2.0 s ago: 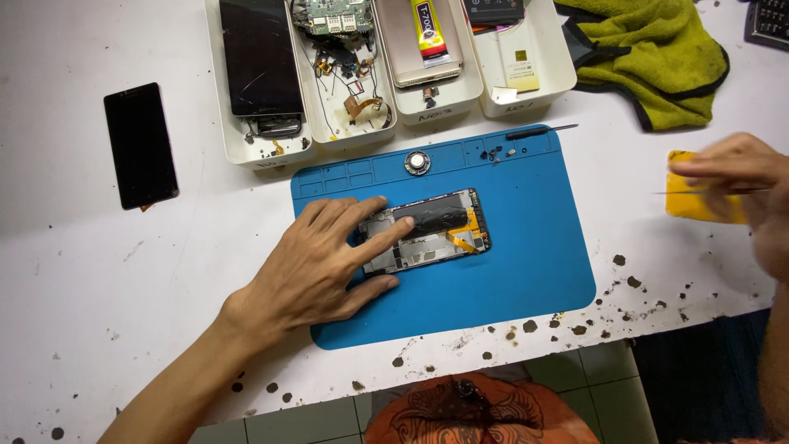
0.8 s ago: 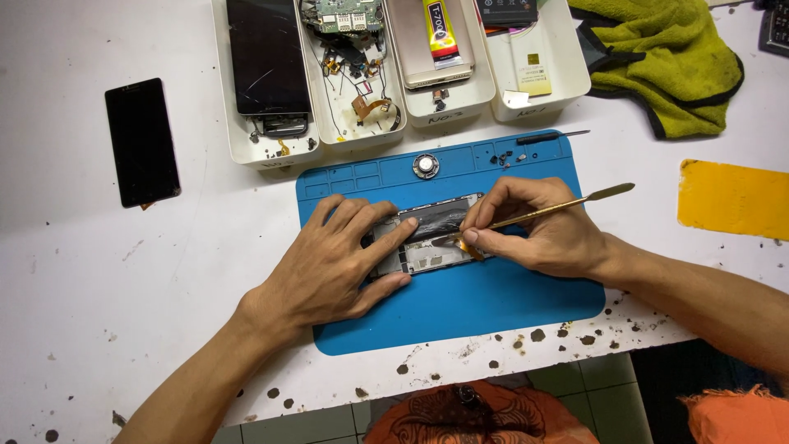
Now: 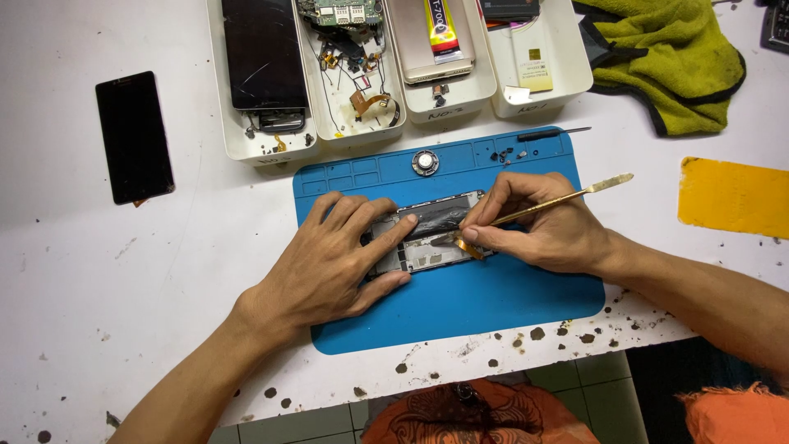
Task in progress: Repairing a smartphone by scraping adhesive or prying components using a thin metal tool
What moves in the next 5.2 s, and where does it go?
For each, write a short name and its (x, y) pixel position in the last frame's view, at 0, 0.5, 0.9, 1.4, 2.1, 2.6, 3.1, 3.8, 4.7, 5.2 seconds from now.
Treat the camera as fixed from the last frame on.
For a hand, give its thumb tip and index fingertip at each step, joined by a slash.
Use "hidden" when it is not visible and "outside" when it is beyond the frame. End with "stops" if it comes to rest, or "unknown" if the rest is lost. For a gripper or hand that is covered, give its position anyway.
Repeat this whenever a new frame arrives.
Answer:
thin brass-colored metal spatula: (533, 210) (528, 209) (532, 203) (536, 213) (542, 195) (544, 191) (542, 188) (544, 184) stops
left hand: (409, 280)/(413, 220) (410, 280)/(414, 218) (410, 280)/(414, 220) (425, 272)/(418, 240) (339, 227)/(323, 224) (266, 236)/(262, 224) (237, 248)/(236, 239) (253, 222)/(273, 185) (269, 208)/(282, 170) (282, 218)/(282, 214)
right hand: (467, 237)/(483, 229) (465, 240)/(479, 230) (468, 236)/(482, 226) (475, 251)/(494, 234) (484, 224)/(497, 206) (485, 221)/(495, 206) (484, 215)/(495, 205) (482, 218)/(490, 208) (478, 218)/(487, 209) (482, 208)/(489, 196)

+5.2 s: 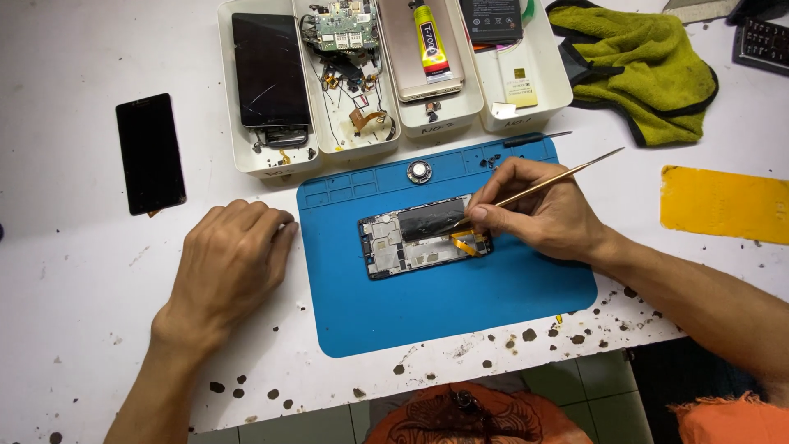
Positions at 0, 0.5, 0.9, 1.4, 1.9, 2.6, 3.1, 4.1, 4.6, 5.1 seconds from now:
thin brass-colored metal spatula: (533, 190) (520, 206) (520, 210) (516, 214) (514, 214) (519, 211) (526, 206) (531, 209) (531, 196) (538, 180)
left hand: (285, 226)/(285, 223) (401, 272)/(407, 224) (403, 271)/(407, 221) (402, 272)/(406, 222) (401, 269)/(413, 221) (404, 272)/(412, 230) (404, 272)/(410, 230) (402, 272)/(421, 242) (403, 270)/(414, 243) (400, 273)/(418, 236)
right hand: (472, 215)/(479, 204) (466, 227)/(472, 223) (471, 216)/(471, 229) (469, 224)/(471, 214) (465, 232)/(469, 221) (469, 232)/(474, 220) (470, 224)/(474, 211) (493, 231)/(481, 223) (496, 214)/(486, 212) (503, 199)/(488, 201)

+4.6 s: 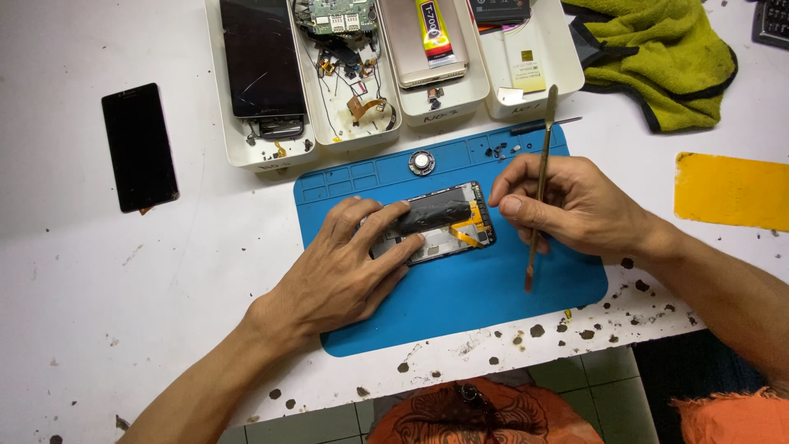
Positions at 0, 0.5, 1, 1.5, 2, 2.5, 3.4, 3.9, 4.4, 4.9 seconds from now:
thin brass-colored metal spatula: (541, 187) (549, 170) (569, 150) (546, 178) (503, 178) (509, 182) (510, 181) (509, 181) (511, 187) (518, 181)
left hand: (407, 266)/(418, 238) (403, 268)/(422, 231) (407, 272)/(418, 219) (407, 270)/(416, 219) (408, 269)/(416, 219) (407, 272)/(411, 214) stops
right hand: (504, 207)/(494, 205) (512, 191)/(495, 193) (508, 184)/(507, 164) (487, 210)/(482, 194) (451, 225)/(464, 205) (449, 224)/(470, 206) (450, 225)/(472, 203) (449, 223)/(466, 204) (449, 226)/(466, 206) (453, 224)/(478, 203)

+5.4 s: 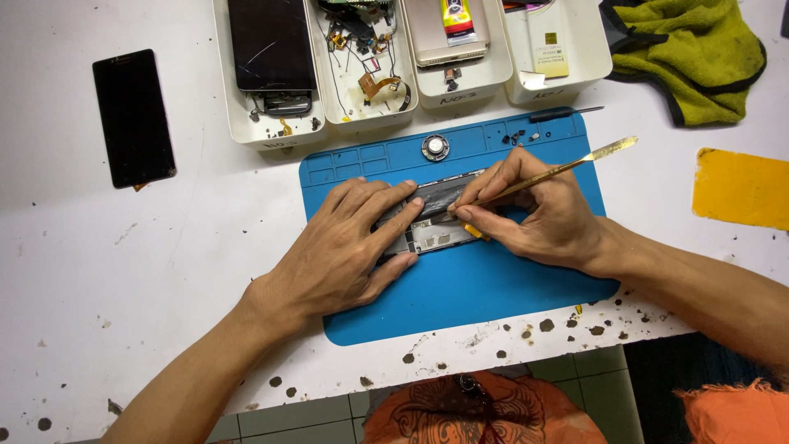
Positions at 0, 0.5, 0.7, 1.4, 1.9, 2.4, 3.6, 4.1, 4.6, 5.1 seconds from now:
thin brass-colored metal spatula: (535, 180) (536, 176) (536, 175) (543, 160) (537, 178) (539, 179) (542, 175) (543, 175) (546, 161) (531, 171)
right hand: (463, 217)/(484, 198) (464, 214)/(488, 195) (464, 213)/(487, 194) (478, 197)/(502, 179) (465, 216)/(487, 194) (465, 215)/(492, 198) (467, 211)/(492, 193) (469, 212)/(492, 194) (477, 205)/(499, 184) (471, 212)/(491, 189)

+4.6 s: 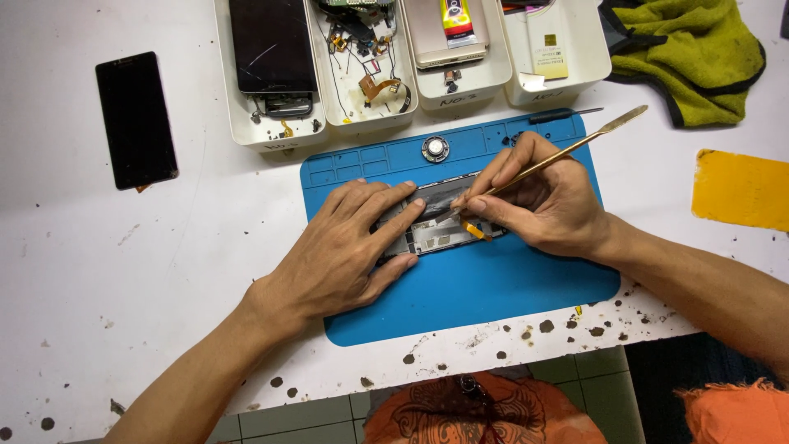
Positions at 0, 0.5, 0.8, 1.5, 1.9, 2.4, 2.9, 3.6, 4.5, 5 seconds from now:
thin brass-colored metal spatula: (545, 163) (531, 172) (537, 193) (559, 187) (560, 182) (564, 179) (565, 176) (569, 170) (566, 170) (564, 175)
left hand: (418, 262)/(423, 204) (420, 250)/(424, 194) (430, 252)/(416, 216) (243, 238)/(242, 225) (247, 237)/(248, 227) (232, 223)/(225, 218) (247, 232)/(239, 230) (268, 193)/(258, 187) (271, 180)/(257, 181) (266, 159)/(257, 172)
right hand: (477, 207)/(498, 185) (471, 213)/(491, 191) (474, 230)/(499, 206) (484, 219)/(511, 195) (485, 210)/(511, 191) (488, 206)/(513, 186) (487, 203)/(511, 183) (489, 198)/(512, 181) (487, 201)/(510, 182) (481, 200)/(504, 189)

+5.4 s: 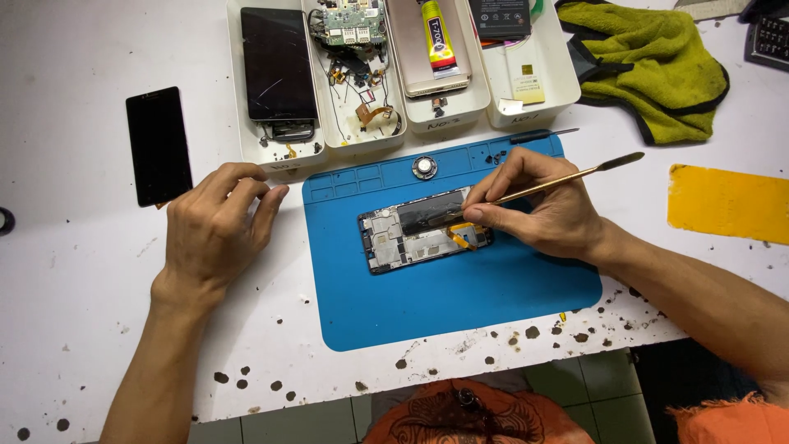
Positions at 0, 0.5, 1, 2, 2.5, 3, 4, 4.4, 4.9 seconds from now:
thin brass-colored metal spatula: (539, 189) (538, 180) (532, 182) (534, 182) (530, 186) (525, 203) stops
left hand: (278, 181)/(264, 197) (301, 197)/(287, 209) (321, 209)/(308, 219) (293, 214)/(291, 221) (347, 242)/(336, 232) (404, 272)/(415, 222) stops
right hand: (466, 213)/(487, 203) (469, 204)/(489, 192) (463, 207)/(483, 196) (464, 207)/(481, 195) (469, 213)/(485, 192) (459, 226)/(480, 218) stops

